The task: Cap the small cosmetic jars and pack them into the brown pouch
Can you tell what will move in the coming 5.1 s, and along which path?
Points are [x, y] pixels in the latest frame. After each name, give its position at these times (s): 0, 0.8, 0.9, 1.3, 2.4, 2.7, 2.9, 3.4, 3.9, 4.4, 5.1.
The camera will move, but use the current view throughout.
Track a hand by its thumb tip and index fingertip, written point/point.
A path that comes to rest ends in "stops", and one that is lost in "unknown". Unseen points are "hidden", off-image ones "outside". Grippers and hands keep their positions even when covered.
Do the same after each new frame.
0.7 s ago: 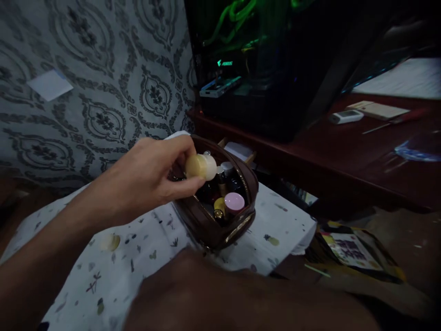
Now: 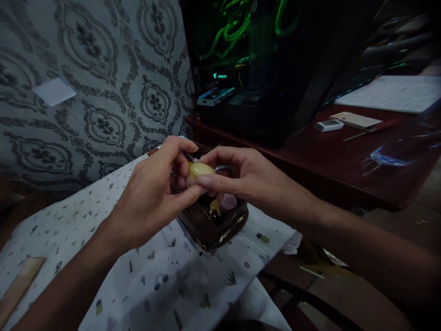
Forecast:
small cream jar with yellow lid: [200, 173] [198, 197] [198, 198] hidden hidden hidden hidden hidden hidden hidden hidden
small cream jar with yellow lid: [109, 243] [109, 243] [109, 243] [109, 243] [109, 243] [106, 244] [105, 244] [113, 260] [112, 269] [113, 267] [118, 258]
left hand: [202, 182]/[199, 155] [183, 211]/[191, 197] [183, 210]/[191, 197] [185, 211]/[190, 200] [167, 265]/[182, 272] [117, 246]/[122, 233] [113, 244]/[104, 237] [125, 261]/[119, 247] [121, 268]/[117, 255] [118, 265]/[118, 255] [126, 266]/[116, 245]
right hand: [193, 174]/[194, 173] [202, 201]/[207, 202] [202, 200]/[207, 203] [199, 201]/[194, 207] [213, 243]/[212, 252] [181, 293]/[182, 290] [147, 281]/[149, 282] [107, 241]/[118, 254] [108, 249]/[121, 261] [111, 249]/[128, 257] [112, 243]/[129, 250]

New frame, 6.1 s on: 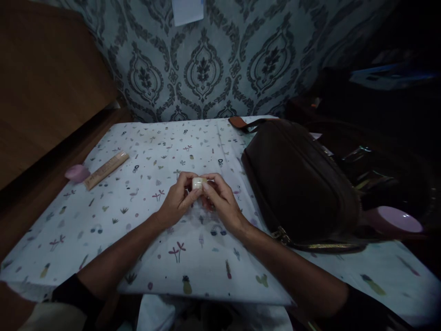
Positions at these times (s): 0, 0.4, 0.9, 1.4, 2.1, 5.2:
left hand: [201, 187]/[197, 182] [200, 187]/[198, 179] [192, 176]/[202, 186] [195, 180]/[202, 189] [205, 188]/[199, 195] [400, 171]/[396, 162]
right hand: [202, 182]/[200, 181] [200, 182]/[198, 179] [194, 194]/[197, 180] [195, 195]/[194, 179] [198, 195]/[192, 181] unknown

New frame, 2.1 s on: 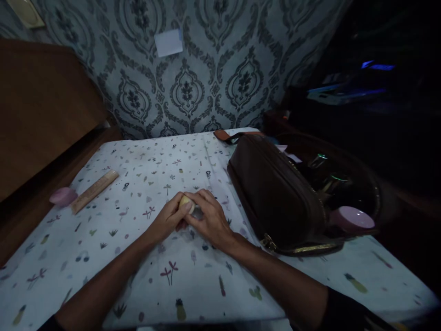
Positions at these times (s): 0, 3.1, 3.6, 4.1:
left hand: [193, 201]/[189, 209] [341, 178]/[340, 169] [335, 183]/[335, 169] [323, 187]/[337, 173]

